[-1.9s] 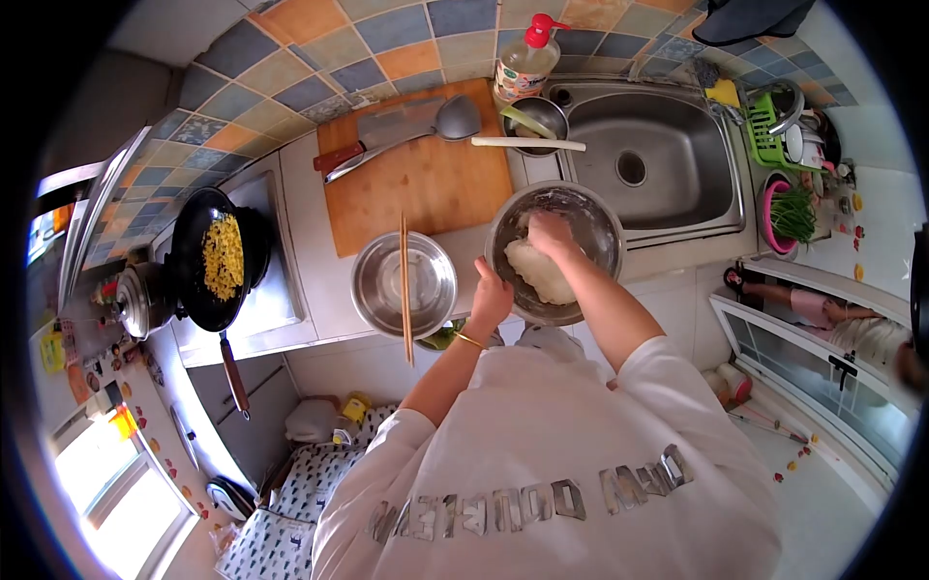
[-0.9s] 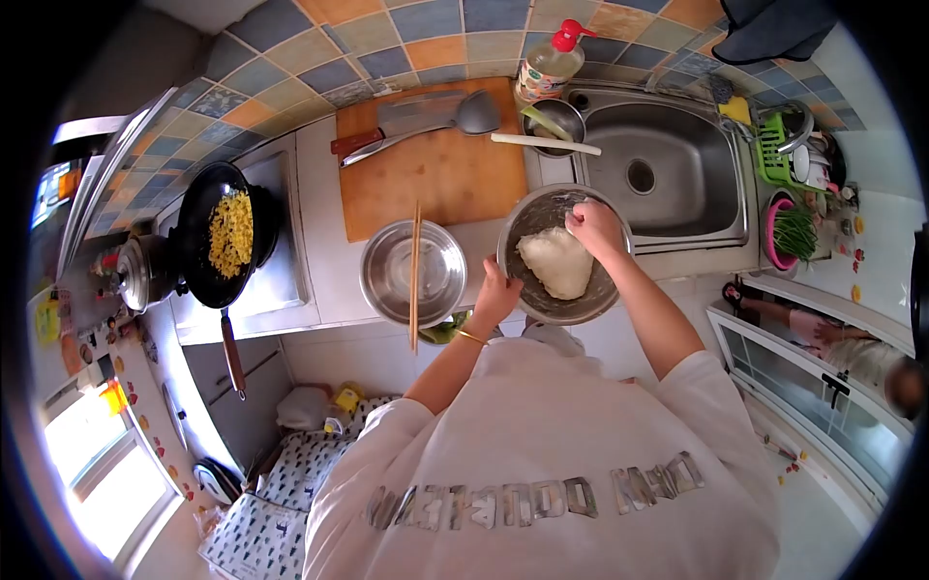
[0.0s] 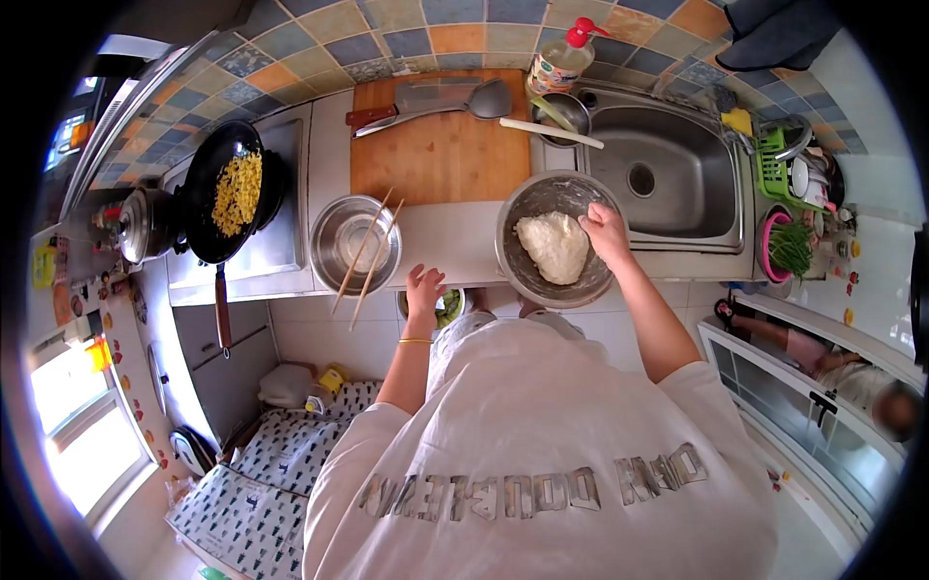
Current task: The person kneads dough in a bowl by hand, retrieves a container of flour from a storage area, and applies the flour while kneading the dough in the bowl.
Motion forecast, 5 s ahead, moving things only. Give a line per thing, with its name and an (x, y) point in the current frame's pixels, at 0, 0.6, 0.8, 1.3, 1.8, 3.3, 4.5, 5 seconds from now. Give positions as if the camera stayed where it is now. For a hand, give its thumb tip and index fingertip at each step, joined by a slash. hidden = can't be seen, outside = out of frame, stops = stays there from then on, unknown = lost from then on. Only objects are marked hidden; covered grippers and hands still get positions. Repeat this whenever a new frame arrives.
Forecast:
left hand: (434, 272)/(423, 265) (593, 264)/(586, 219) (574, 249)/(564, 227) (546, 219)/(558, 224) (557, 229)/(560, 229) (751, 406)/(753, 401) (772, 439)/(770, 438) (743, 420)/(742, 419)
right hand: (579, 217)/(592, 224) (593, 205)/(576, 199) (606, 211)/(585, 205) (611, 238)/(583, 220) (609, 253)/(595, 223) (763, 435)/(764, 427) (760, 467)/(759, 463) (737, 427)/(732, 439)

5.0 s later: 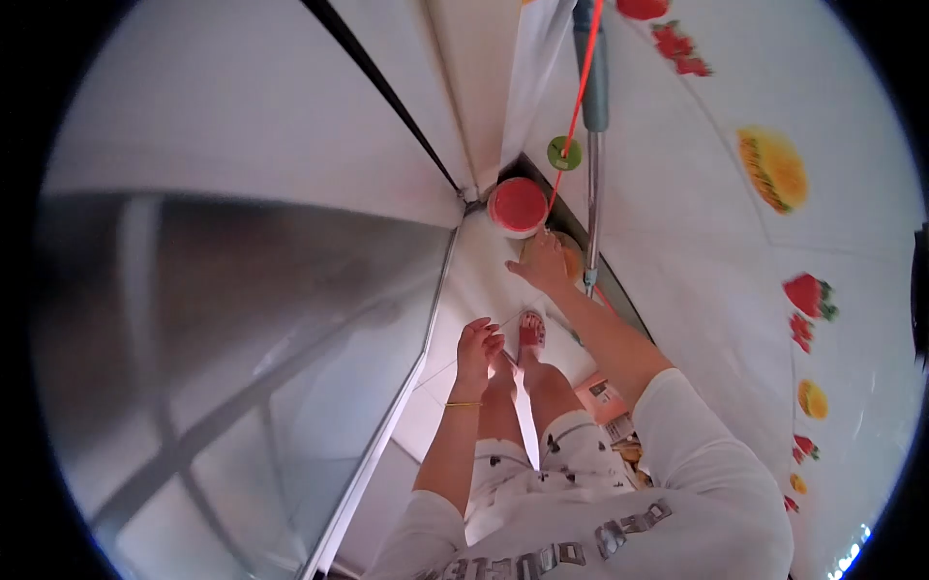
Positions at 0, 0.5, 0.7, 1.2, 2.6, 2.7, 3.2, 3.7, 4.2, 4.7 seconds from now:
plastic flour jar with red handle: (517, 207) (517, 207) (517, 207) (517, 207) (483, 266) (488, 281) (511, 435) outside outside outside
round red lid: (517, 203) (514, 203) (515, 202) (551, 259) (559, 263) (559, 263) (559, 263) (559, 263) hidden hidden
left hand: (486, 332)/(487, 322) (488, 285)/(487, 277) (490, 284)/(489, 276) (486, 248)/(480, 238) (480, 290)/(462, 280) (482, 309)/(463, 298) (512, 469)/(486, 448) outside outside outside
right hand: (508, 266)/(541, 225) (496, 216)/(528, 176) (508, 226)/(507, 179) (534, 277)/(555, 230) (515, 272)/(536, 254) (508, 280)/(527, 258) (547, 429)/(540, 382) outside outside outside

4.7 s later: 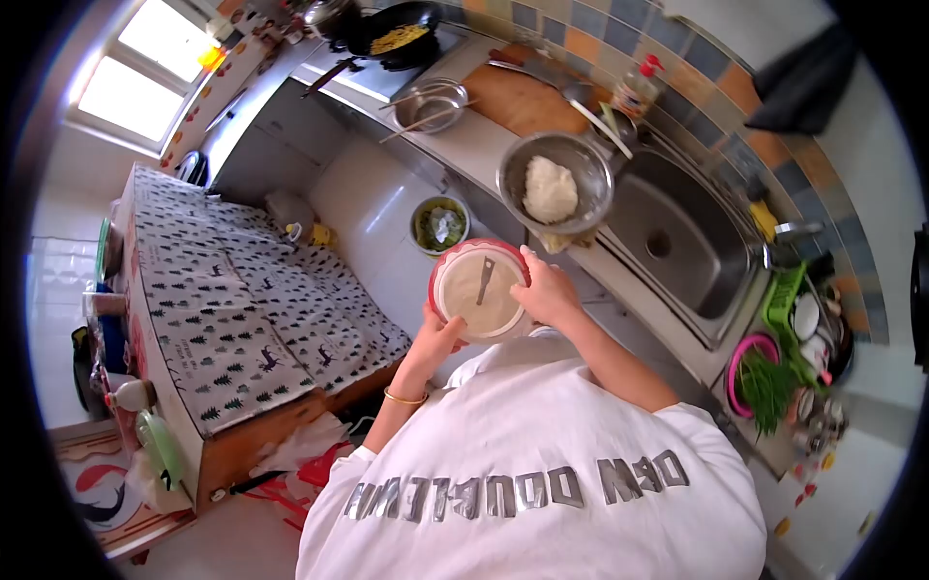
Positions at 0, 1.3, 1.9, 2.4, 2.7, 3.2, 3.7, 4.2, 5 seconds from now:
plastic flour jar with red handle: (482, 290) (465, 91) (465, 92) (466, 95) stops
left hand: (464, 316)/(447, 299) (439, 91)/(441, 94) (434, 89)/(433, 95) (434, 92)/(432, 97) (435, 93)/(433, 96) (425, 74)/(420, 51) (486, 139)/(505, 132) (497, 190)/(514, 187) (533, 162)/(542, 154)
right hand: (519, 292)/(528, 251) (486, 92)/(505, 97) (467, 115)/(469, 119) (469, 115)/(470, 119) (466, 107)/(469, 113) (444, 73)/(440, 78) (553, 117)/(549, 126) (571, 168)/(572, 156) (591, 157)/(567, 155)

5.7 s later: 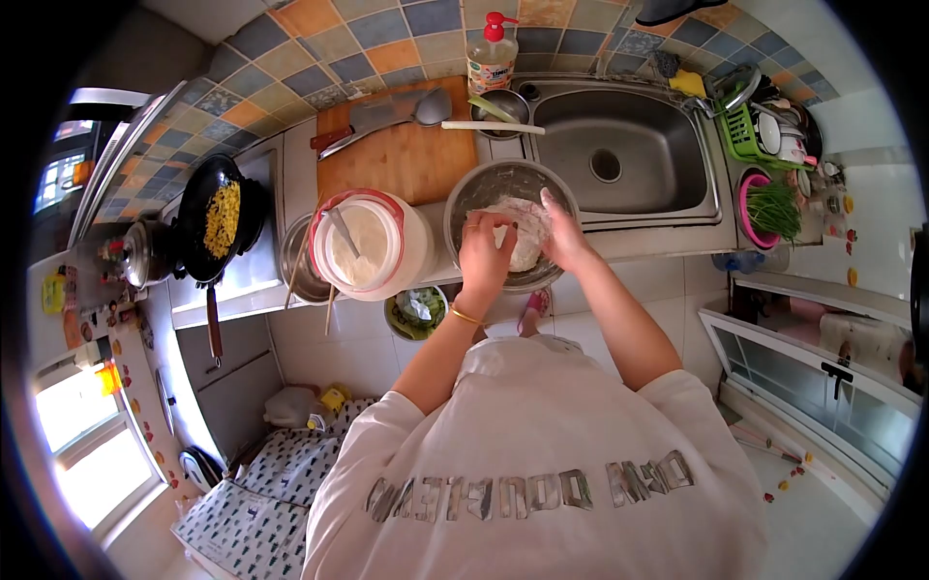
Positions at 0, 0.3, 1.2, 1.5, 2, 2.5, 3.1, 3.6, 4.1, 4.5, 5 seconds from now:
lump of white dough: (518, 235) (518, 235) (518, 235) (518, 235) (518, 235) (518, 235) (518, 235) (502, 229) (503, 229) (496, 232) (500, 240)
left hand: (510, 231)/(505, 225) (479, 233)/(480, 232) (389, 350)/(385, 348) (385, 337)/(385, 336) (501, 258)/(513, 228) (505, 254)/(540, 223) (489, 251)/(507, 224) (495, 293)/(502, 274) (491, 296)/(503, 281) (492, 297)/(506, 280) (488, 289)/(504, 278)
right hand: (540, 194)/(513, 202) (517, 238)/(518, 218) (521, 224)/(516, 215) (537, 219)/(537, 205) (533, 226)/(533, 214) (539, 197)/(528, 217) (525, 224)/(523, 230) (505, 254)/(515, 224) (512, 269)/(507, 243) (502, 255)/(503, 225) (498, 242)/(505, 216)

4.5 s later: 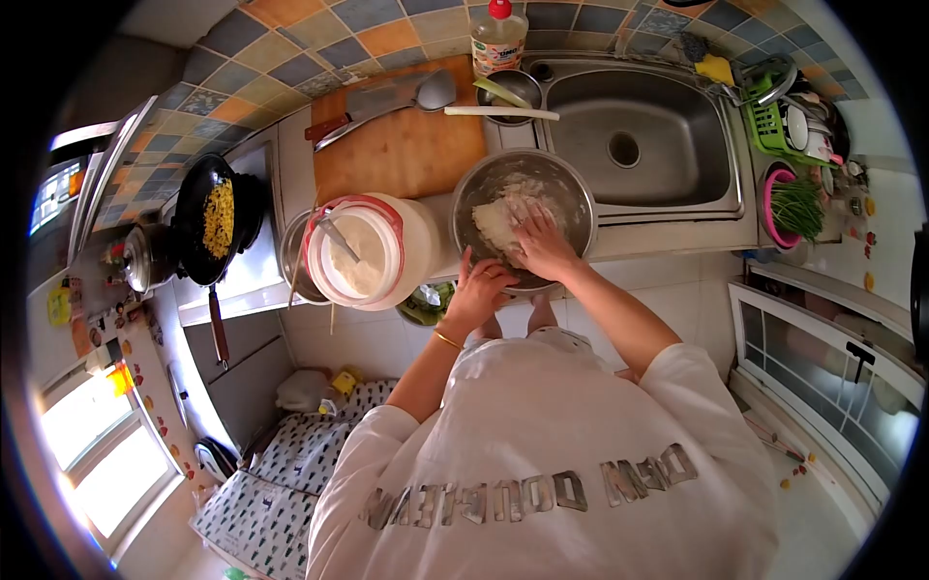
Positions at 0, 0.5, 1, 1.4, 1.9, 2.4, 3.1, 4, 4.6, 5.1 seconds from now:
lump of white dough: (507, 226) (511, 236) (514, 212) (519, 203) (526, 205) (518, 202) (520, 208) (527, 205) (514, 200) (512, 209)
right hand: (513, 252)/(514, 219) (508, 242)/(516, 210) (520, 210)/(517, 179) (498, 228)/(500, 224) (502, 210)/(506, 211) (522, 220)/(522, 225) (532, 208)/(537, 212) (502, 217)/(504, 218) (528, 213)/(538, 208) (517, 210)/(538, 172)

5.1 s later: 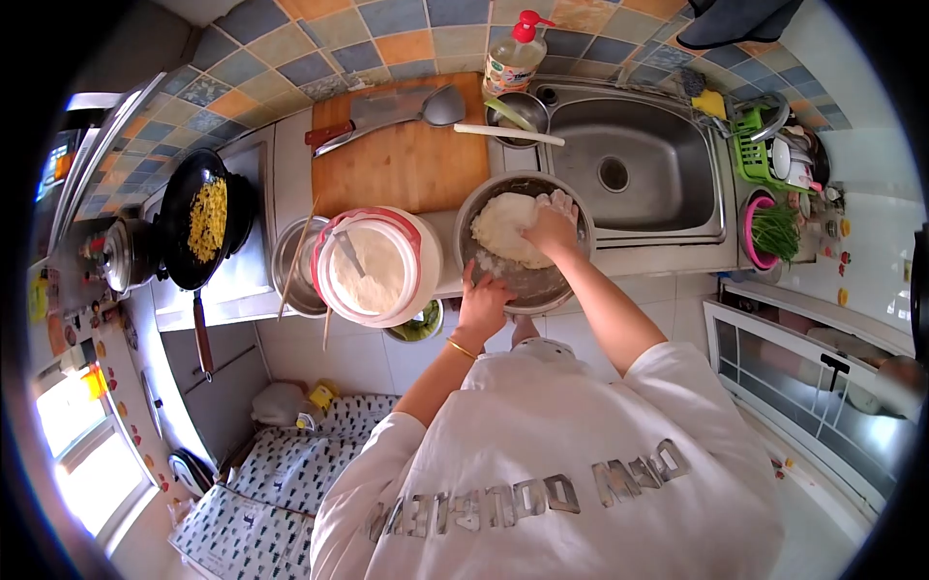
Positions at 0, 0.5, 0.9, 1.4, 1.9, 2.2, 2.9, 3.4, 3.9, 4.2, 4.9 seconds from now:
lump of white dough: (512, 229) (514, 232) (527, 226) (510, 230) (514, 236) (506, 244) (512, 242) (511, 244) (513, 246) (544, 250) (556, 244)
large steel mixing bowl: (524, 242) (524, 243) (524, 242) (524, 241) (525, 241) (524, 243) (525, 243) (529, 242) (523, 242) (553, 246) (571, 243)
left hand: (494, 309)/(513, 301) (500, 306)/(513, 301) (500, 311)/(511, 301) (500, 305)/(515, 297) (498, 308)/(514, 296) (497, 305)/(511, 300) (496, 313)/(512, 297) (497, 310)/(514, 285) (485, 285)/(463, 263) (505, 287)/(480, 265) (519, 270)/(498, 250)
right hand: (521, 231)/(542, 195) (532, 245)/(544, 217) (519, 247)/(537, 218) (483, 255)/(497, 226) (473, 227)/(477, 218) (509, 232)/(509, 226) (524, 264)/(517, 251) (532, 206)/(530, 206) (521, 210)/(526, 217) (549, 190)/(551, 214) (543, 245)/(560, 225)

